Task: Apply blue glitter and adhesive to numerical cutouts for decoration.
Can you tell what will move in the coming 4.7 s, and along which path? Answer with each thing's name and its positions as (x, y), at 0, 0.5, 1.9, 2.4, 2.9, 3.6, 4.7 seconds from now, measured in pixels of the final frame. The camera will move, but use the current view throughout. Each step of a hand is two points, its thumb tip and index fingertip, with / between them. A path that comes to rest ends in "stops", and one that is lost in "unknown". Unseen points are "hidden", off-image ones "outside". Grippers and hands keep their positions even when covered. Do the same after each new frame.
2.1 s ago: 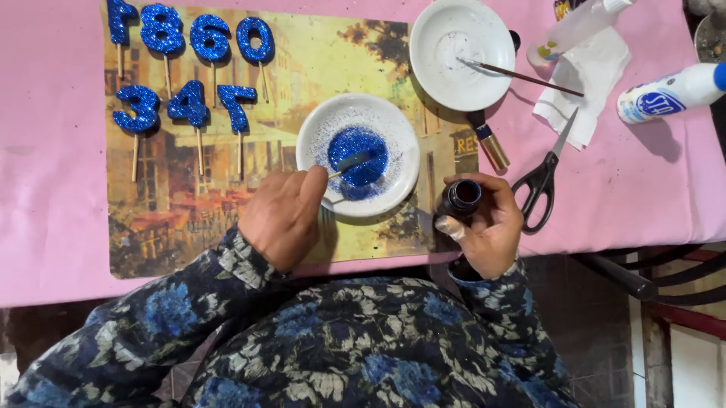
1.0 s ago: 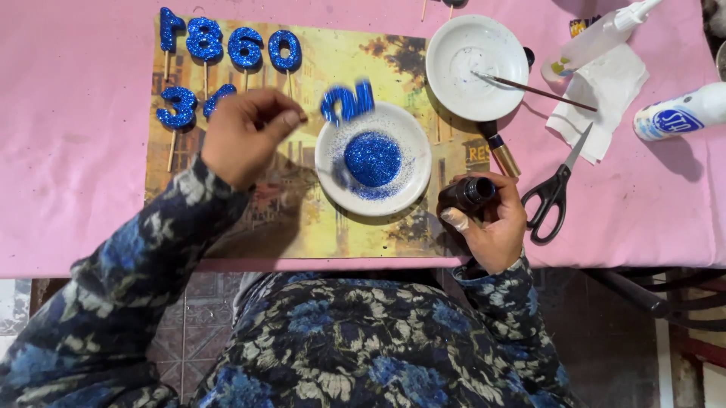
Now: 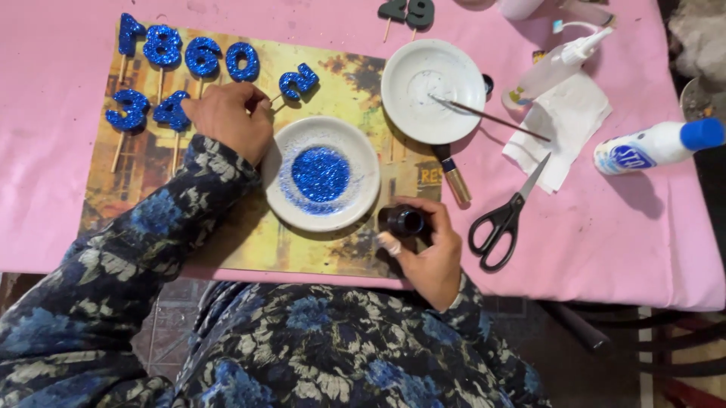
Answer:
small dark glitter jar: (403, 222) (415, 212) (412, 205) stops
white saucer for blue glitter: (321, 173) (321, 173) (321, 173) (321, 173) (321, 173) (345, 191) (440, 192)
white paper napkin: (558, 130) (558, 130) hidden (255, 167) (242, 219) (205, 213) (295, 175)
left hand: (263, 106)/(263, 106) (274, 115)/(271, 114) (226, 206)/(233, 195) (249, 204)/(275, 229) (218, 222)/(230, 212) (192, 218)/(170, 172) (316, 239)/(283, 210)
right hand: (376, 234)/(407, 201) (390, 224)/(421, 194) unknown

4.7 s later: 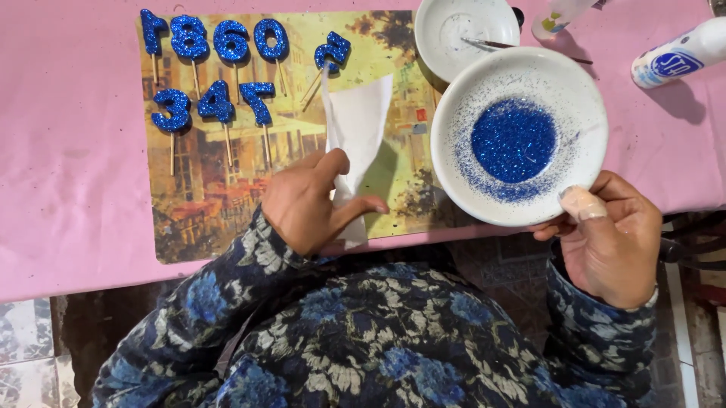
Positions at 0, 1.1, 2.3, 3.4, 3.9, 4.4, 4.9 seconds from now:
white saucer for blue glitter: (518, 137) (401, 137) (382, 122) (373, 126) (368, 128) (369, 136) (383, 95)
white paper napkin: (355, 142) (371, 183) stops
makeup brush with gold handle: (504, 119) (504, 119) (532, 113) (434, 129) (420, 145) (418, 126) (374, 157)
left hand: (383, 206)/(341, 182) (325, 139)/(320, 88) (331, 139)/(358, 80) (328, 147)/(361, 89) (322, 135)/(350, 85) (321, 127)/(343, 82) (321, 102)/(344, 48)
right hand: (568, 194)/(564, 191) (440, 175)/(458, 159) (532, 127)/(541, 114) (431, 143)/(443, 125) (416, 158)/(435, 138) (416, 147)/(424, 126) (371, 163)/(370, 141)

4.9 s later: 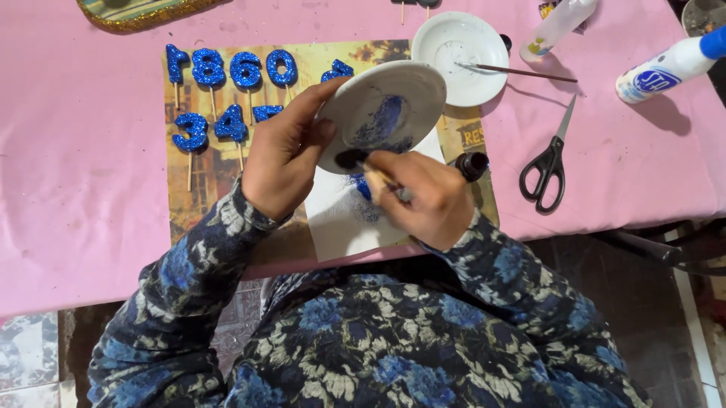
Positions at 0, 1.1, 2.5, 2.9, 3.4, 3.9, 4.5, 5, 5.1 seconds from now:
white saucer for blue glitter: (379, 118) (368, 124) (370, 120) (371, 124) (372, 121) (371, 135) (374, 137) (367, 127) (367, 127)
makeup brush with gold handle: (374, 173) (406, 141) (421, 116) (419, 127) (382, 172) (434, 118) (456, 113) (432, 143) (408, 168)
left hand: (327, 127)/(346, 81) (309, 118)/(330, 81) (306, 117)/(326, 80) (308, 120)/(326, 84) (309, 124)/(324, 91) (314, 130)/(337, 99) (310, 133)/(339, 103) (298, 128)/(320, 93) (299, 130)/(317, 94)
right hand: (372, 179)/(370, 160) (403, 152)/(400, 131) (422, 148)/(422, 126) (423, 161)/(420, 138) (379, 178)/(380, 163) (434, 136)/(439, 110) (454, 119)/(468, 107) (426, 159)/(434, 140) (401, 177)/(409, 158)

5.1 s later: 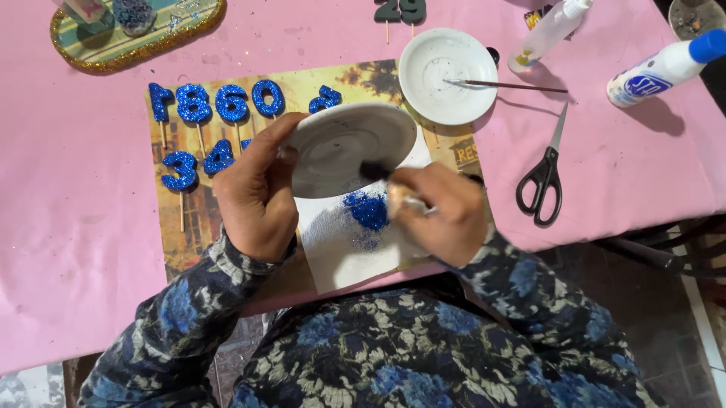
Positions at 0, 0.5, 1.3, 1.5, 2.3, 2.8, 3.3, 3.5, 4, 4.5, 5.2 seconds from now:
makeup brush with gold handle: (397, 185) (383, 185) (347, 209) (331, 194) (398, 199) (403, 161) (365, 197) (449, 150) (436, 134) (388, 228) (404, 202)
left hand: (282, 157)/(297, 122) (280, 148)/(291, 119) (289, 154)/(290, 121) (292, 158)/(293, 126) (288, 151)/(289, 120) (293, 155)/(293, 125) (292, 156)/(294, 127) (299, 161)/(303, 131) (293, 165)/(306, 136) (282, 154)/(283, 122) (284, 145)/(284, 116)
right hand: (390, 194)/(397, 176) (382, 192)/(383, 176) (344, 207)/(345, 196) (336, 206)/(333, 195) (406, 207)/(400, 191) (402, 187)/(397, 169) (370, 211)/(368, 192) (439, 178)/(447, 164) (436, 152)/(450, 124) (384, 244)/(386, 220) (419, 212)/(410, 194)

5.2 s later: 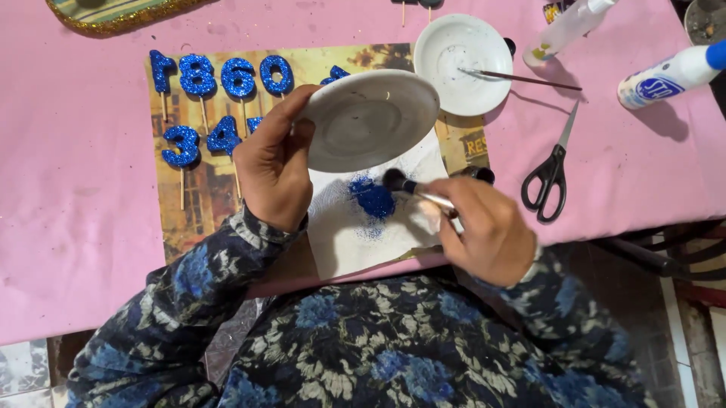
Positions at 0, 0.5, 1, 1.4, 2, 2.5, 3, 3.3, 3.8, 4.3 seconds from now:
makeup brush with gold handle: (420, 190) (402, 167) (390, 170) (390, 149) (400, 143) (410, 147) (373, 182) (364, 188) (401, 194) (404, 157)
left hand: (304, 121)/(309, 91) (304, 123)/(312, 93) (305, 121)/(316, 92) (312, 125)/(324, 97) (313, 129)/(326, 101) (313, 127)/(324, 98) (312, 127)/(323, 99) (313, 127)/(324, 100) (306, 126)/(314, 97) (314, 130)/(324, 100)
right hand: (433, 202)/(427, 182) (398, 178)/(398, 165) (405, 183)/(404, 172) (416, 174)/(410, 172) (423, 168)/(424, 170) (431, 166)/(422, 159) (383, 206)/(383, 205) (370, 215)/(361, 192) (403, 204)/(404, 184) (413, 182)/(413, 185)

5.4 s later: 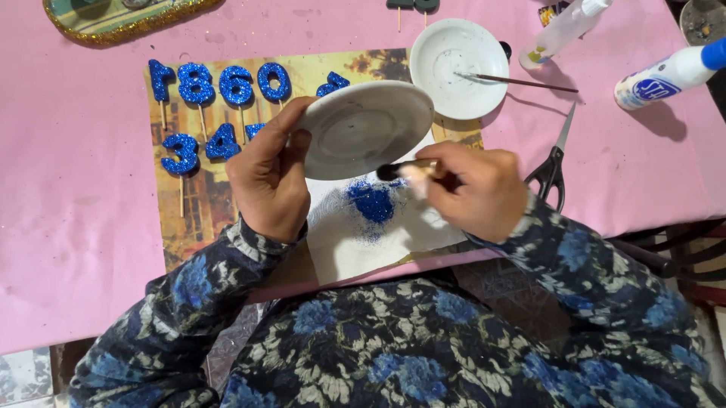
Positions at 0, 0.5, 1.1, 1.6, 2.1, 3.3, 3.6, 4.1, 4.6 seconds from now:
white saucer for blue glitter: (364, 130) (366, 137) (352, 125) (359, 147) (481, 99) (593, 205) (589, 204) (597, 191) (604, 196)
white paper napkin: (373, 207) (373, 207) (373, 207) (373, 207) (373, 207) (364, 197) (360, 200) (348, 195) (347, 201)
makeup brush with gold handle: (413, 169) (393, 152) (514, 162) (566, 184) (609, 88) (690, 251) (686, 248) (683, 243) (688, 250)
left hand: (300, 132)/(307, 103) (306, 137)/(313, 109) (287, 122)/(276, 91) (299, 133)/(306, 106) (424, 69)/(426, 47) (360, 272)/(345, 272) (329, 273)/(327, 259) (391, 279)/(394, 273) (385, 299)/(386, 284)
right hand: (415, 168)/(419, 155) (407, 166)/(398, 156) (531, 181)/(541, 161) (562, 223)/(558, 180) (555, 108)/(567, 104) (647, 240)/(671, 242) (642, 238)/(665, 239) (651, 230)/(671, 230) (656, 236)/(678, 235)

